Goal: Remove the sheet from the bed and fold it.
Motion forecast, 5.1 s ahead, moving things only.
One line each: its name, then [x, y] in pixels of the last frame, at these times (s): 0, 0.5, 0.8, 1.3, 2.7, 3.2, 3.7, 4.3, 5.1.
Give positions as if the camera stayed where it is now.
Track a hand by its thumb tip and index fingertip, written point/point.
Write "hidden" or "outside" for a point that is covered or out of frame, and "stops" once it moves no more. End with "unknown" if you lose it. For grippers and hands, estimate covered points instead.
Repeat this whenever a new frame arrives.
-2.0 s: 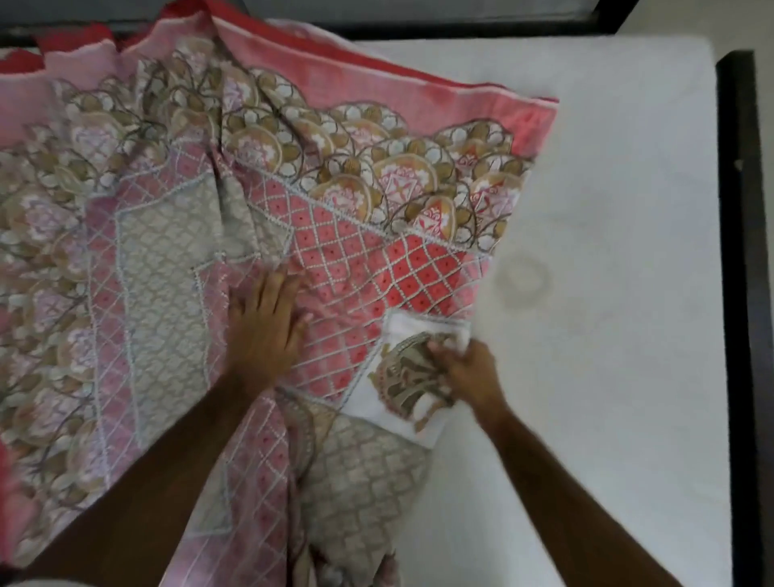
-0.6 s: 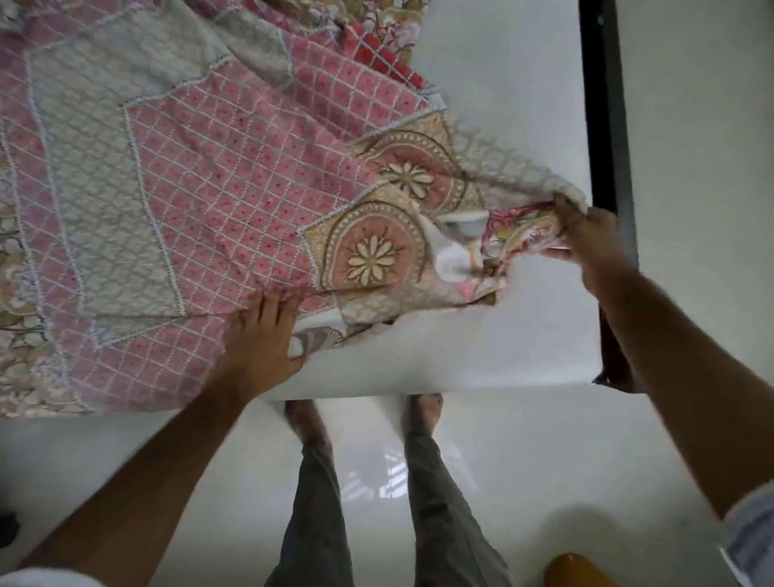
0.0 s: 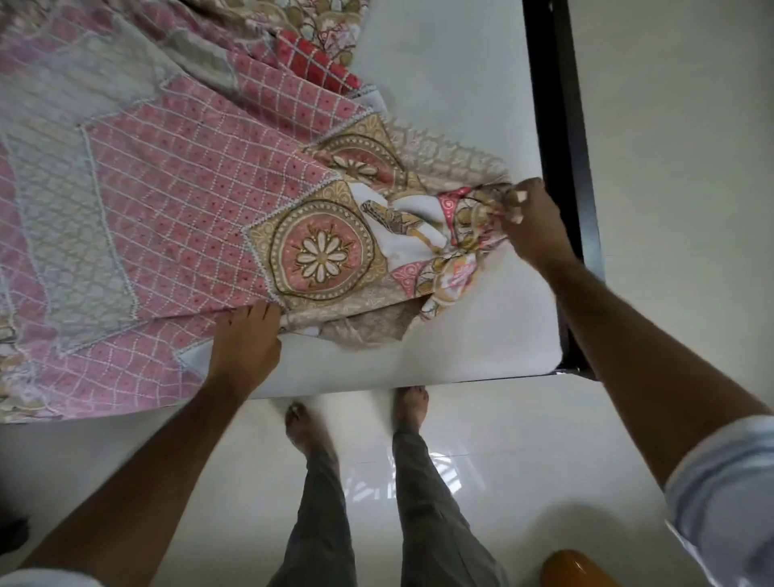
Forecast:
pink patterned bedsheet: [200, 200] [219, 211] [226, 210] [233, 204] [283, 223] [288, 219] [298, 216] [223, 215] [152, 262]
left hand: [260, 351]/[268, 328] [354, 328]/[351, 325] [399, 341]/[408, 299] [350, 271]/[358, 255] [427, 311]/[421, 306] [438, 230]/[430, 230] [435, 250]/[427, 245] [324, 380]/[329, 367] [142, 339]/[136, 347]
right hand: [497, 221]/[512, 202] [464, 278]/[453, 265] [440, 346]/[436, 335] [444, 274]/[454, 282] [573, 315]/[570, 299] [563, 324]/[544, 317] [547, 304]/[554, 303] [410, 387]/[402, 380] [342, 326]/[320, 303]

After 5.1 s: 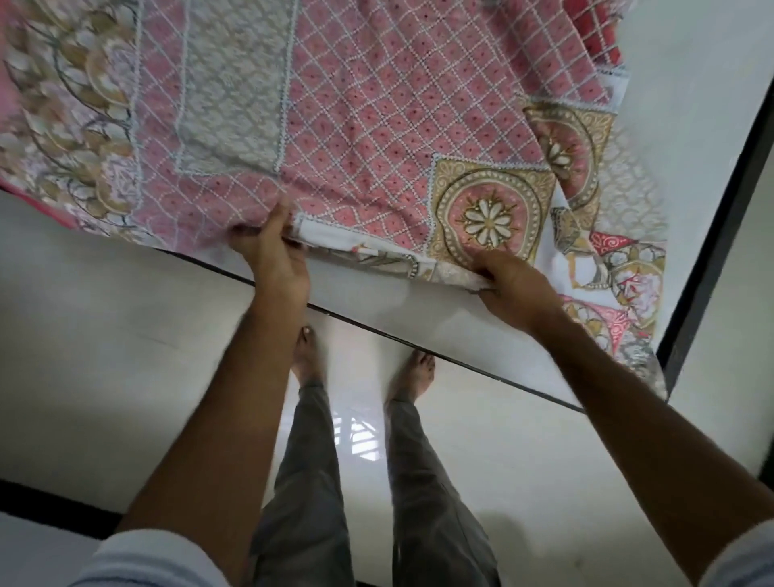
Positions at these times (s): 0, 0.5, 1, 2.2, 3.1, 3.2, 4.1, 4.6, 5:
pink patterned bedsheet: [345, 127] [352, 128] [379, 126] [358, 149] [229, 74] [212, 60] outside outside outside
left hand: [293, 204]/[267, 206] [264, 202]/[278, 194] [337, 261]/[327, 236] [216, 237]/[224, 243] [52, 200]/[68, 225] [56, 197]/[91, 219] [33, 119]/outside outside outside
right hand: [488, 292]/[473, 259] [529, 256]/[524, 241] [549, 231]/[528, 232] [485, 354]/[478, 356] [152, 247]/[129, 215] [136, 233]/[132, 219] [3, 11]/[37, 76] outside outside

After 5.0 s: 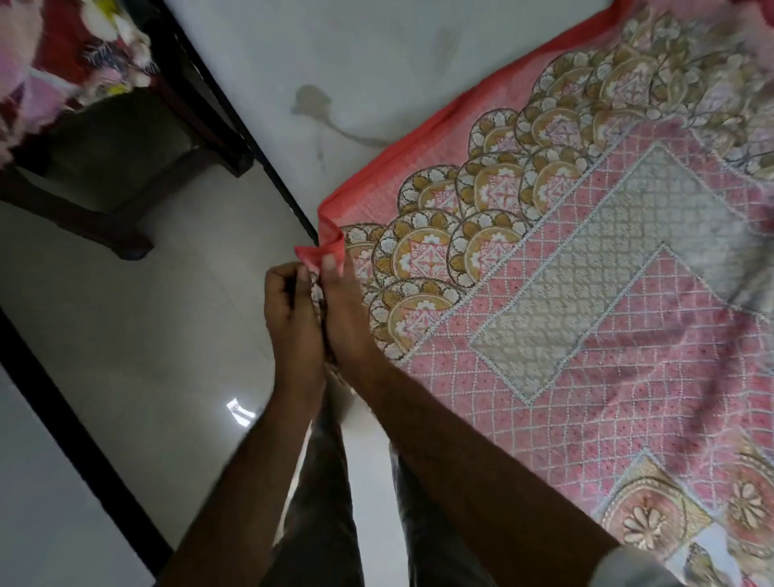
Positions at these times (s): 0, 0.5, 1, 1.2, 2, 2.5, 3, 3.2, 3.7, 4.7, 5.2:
pink patterned bedsheet: [587, 297] [608, 281] [605, 299] [660, 322] outside outside outside outside outside outside [768, 500]
left hand: [305, 268]/[315, 272] [289, 303]/[259, 282] [564, 395]/[576, 377] [643, 457]/[649, 428] [746, 467]/outside outside outside outside outside outside/[730, 579] outside
right hand: [319, 255]/[320, 249] [356, 294]/[347, 297] [665, 491]/[689, 480] [730, 548]/[745, 539] outside outside outside outside outside outside outside

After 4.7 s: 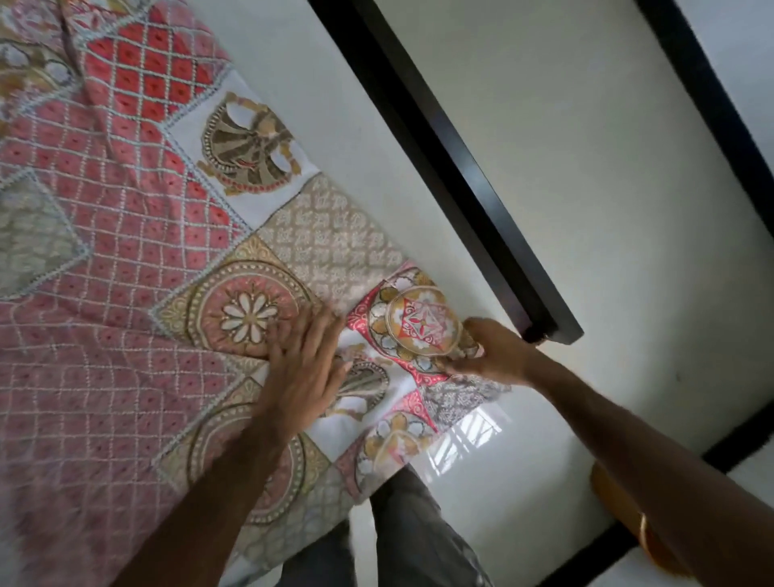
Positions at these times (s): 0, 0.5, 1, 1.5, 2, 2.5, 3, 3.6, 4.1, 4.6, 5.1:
pink patterned bedsheet: [169, 303] [157, 368] [54, 553] [137, 522] [153, 530] [155, 558] hidden hidden hidden hidden hidden
left hand: [346, 361]/[337, 316] [388, 486]/[385, 430] [310, 578]/[301, 557] [344, 512]/[346, 508] [342, 576]/[353, 545] [352, 520]/[332, 510] outside unknown
right hand: [442, 365]/[447, 346] [508, 387]/[493, 384] [562, 439]/[557, 394] [549, 388]/[531, 393] [552, 395]/[533, 394] [575, 415]/[549, 415] unknown

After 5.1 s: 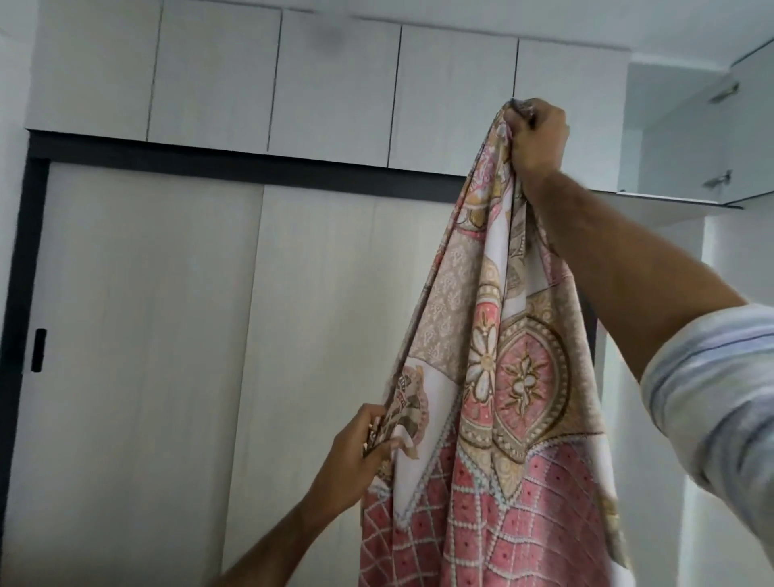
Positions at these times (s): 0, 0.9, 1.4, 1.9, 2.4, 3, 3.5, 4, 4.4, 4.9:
pink patterned bedsheet: [496, 436] [449, 469] [425, 469] [405, 467] [383, 521] [345, 542] [376, 539] [413, 526] [437, 538] [429, 538]
left hand: [395, 439]/[394, 421] [305, 380]/[309, 398] [296, 345]/[286, 341] [250, 324]/[242, 334] [218, 324]/[215, 336] [362, 333]/[355, 343] [384, 398]/[378, 366] [420, 428]/[398, 406] [369, 459]/[351, 447] [282, 399]/[274, 416]
right hand: [509, 116]/[507, 119] [550, 175]/[548, 176] [581, 166]/[576, 172] [573, 219]/[570, 235] [571, 287]/[551, 294] [387, 345]/[388, 325] [412, 313]/[404, 316] [465, 275]/[457, 271] [524, 293]/[517, 290] [513, 311]/[501, 310]

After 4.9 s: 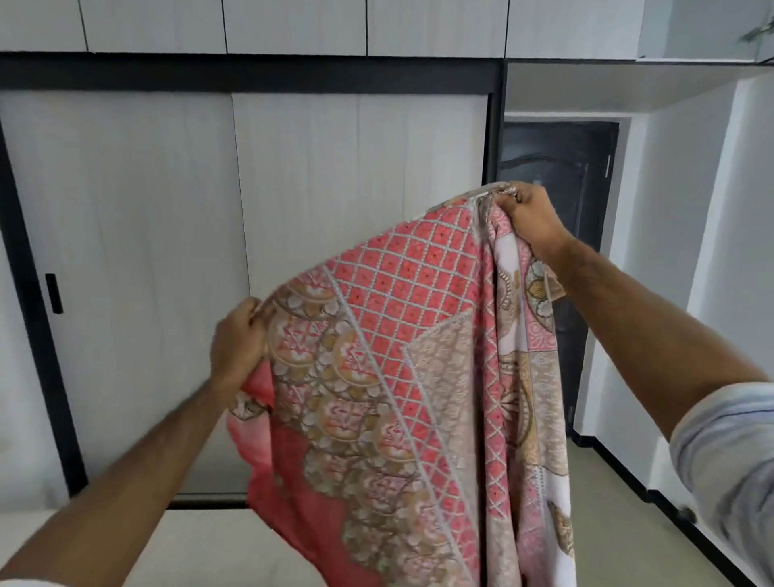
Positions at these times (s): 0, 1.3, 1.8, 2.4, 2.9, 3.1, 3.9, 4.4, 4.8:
pink patterned bedsheet: [417, 411] [353, 433] [359, 499] [325, 555] [335, 564] [330, 583] [341, 570] [380, 519] [439, 468]
left hand: [272, 307]/[267, 323] [175, 286]/[185, 292] [291, 350]/[296, 362] [327, 365]/[336, 372] [324, 375]/[331, 378] [326, 371]/[331, 375] [340, 368]/[363, 381] [386, 411]/[365, 362] [428, 448]/[429, 399]
right hand: [497, 200]/[485, 201] [463, 209]/[463, 214] [383, 289]/[384, 301] [338, 371]/[335, 390] [334, 395]/[324, 377] [318, 424]/[317, 391] [380, 351]/[370, 360] [399, 284]/[392, 293] [458, 214]/[453, 224]

